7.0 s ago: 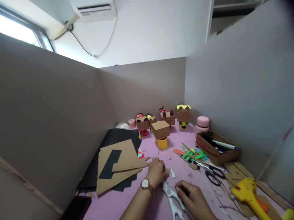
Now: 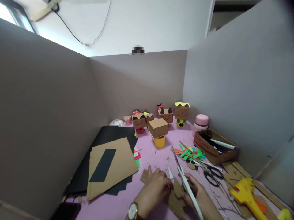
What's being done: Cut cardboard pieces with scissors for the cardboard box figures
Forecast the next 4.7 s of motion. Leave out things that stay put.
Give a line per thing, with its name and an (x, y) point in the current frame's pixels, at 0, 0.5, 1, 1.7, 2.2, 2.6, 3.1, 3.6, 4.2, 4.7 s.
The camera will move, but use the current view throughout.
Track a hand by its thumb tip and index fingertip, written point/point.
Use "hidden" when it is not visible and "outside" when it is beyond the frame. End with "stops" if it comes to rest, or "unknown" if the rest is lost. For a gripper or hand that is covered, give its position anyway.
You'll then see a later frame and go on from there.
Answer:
white-handled scissors: (183, 178) (187, 176) (178, 183) (182, 185) (188, 178) (182, 181) (181, 180) (180, 182) (180, 184) (180, 186)
long brown cardboard strip: (168, 196) (165, 192) (168, 189) (169, 179) (163, 177) (163, 179) (162, 180) (161, 184) (159, 186) (159, 186)
left hand: (166, 188)/(175, 190) (158, 203)/(154, 192) (173, 197)/(167, 195) (171, 190)/(166, 193) (172, 189)/(168, 186) (174, 193)/(169, 186) (175, 195)/(169, 188) (168, 189)/(167, 185) (168, 191)/(165, 188) (171, 193)/(167, 192)
right hand: (182, 195)/(180, 175) (183, 189)/(182, 175) (182, 202)/(176, 182) (181, 200)/(175, 180) (181, 190)/(181, 174) (177, 200)/(176, 181) (175, 202)/(177, 183) (176, 206)/(175, 184) (177, 208)/(176, 184) (175, 209)/(176, 185)

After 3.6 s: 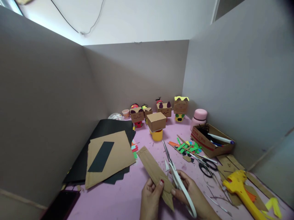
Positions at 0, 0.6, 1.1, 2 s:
left hand: (163, 180)/(162, 176) (163, 182)/(160, 178) (165, 184)/(162, 182) (162, 183)/(160, 182)
right hand: (170, 195)/(170, 175) (170, 196)/(171, 175) (169, 198)/(170, 176) (171, 189)/(171, 173)

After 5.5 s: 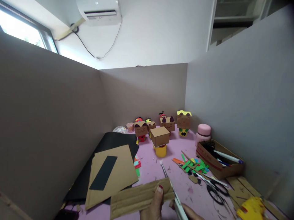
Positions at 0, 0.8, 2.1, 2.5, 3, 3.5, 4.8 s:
white-handled scissors: hidden (186, 193) (184, 195) (184, 195) (182, 197) (182, 204) (184, 196)

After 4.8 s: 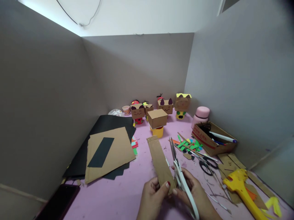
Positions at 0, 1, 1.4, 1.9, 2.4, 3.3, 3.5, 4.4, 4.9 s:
white-handled scissors: (179, 172) (179, 172) (177, 172) (172, 180) (170, 173) stops
long brown cardboard strip: (161, 165) (159, 167) (153, 164) (155, 163) (158, 166) (157, 166) (158, 168) (158, 169) (151, 173)
left hand: (172, 183)/(173, 184) (169, 181)/(173, 182) (163, 176)/(163, 180) (165, 180)/(167, 182) (169, 181)/(172, 185) (171, 183)/(171, 189) (170, 183)/(172, 188) (171, 185)/(173, 191) (166, 181)/(168, 184)
right hand: (172, 190)/(172, 170) (173, 195)/(172, 170) (176, 181)/(176, 165) (177, 181)/(171, 183) (172, 192)/(167, 196) (172, 190)/(170, 195) (172, 195)/(169, 195) (172, 192)/(170, 197) (171, 188)/(173, 197)

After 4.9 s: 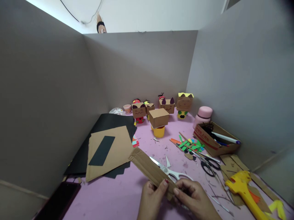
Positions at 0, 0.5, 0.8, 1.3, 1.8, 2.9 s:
white-handled scissors: (171, 174) (171, 174) (171, 174) (171, 174) (171, 174) (171, 186)
long brown cardboard strip: (153, 172) (158, 177) (159, 177) (159, 179) (156, 175) (146, 165)
left hand: (168, 181)/(169, 184) (168, 180)/(170, 182) (168, 181)/(172, 184) (170, 183)/(172, 187) (168, 181)/(170, 183) (162, 179)/(162, 177)
right hand: (173, 188)/(174, 198) (173, 200)/(173, 200) (174, 199)/(176, 201) (176, 201)/(178, 200) (176, 198)/(174, 197) (176, 184)/(173, 181)

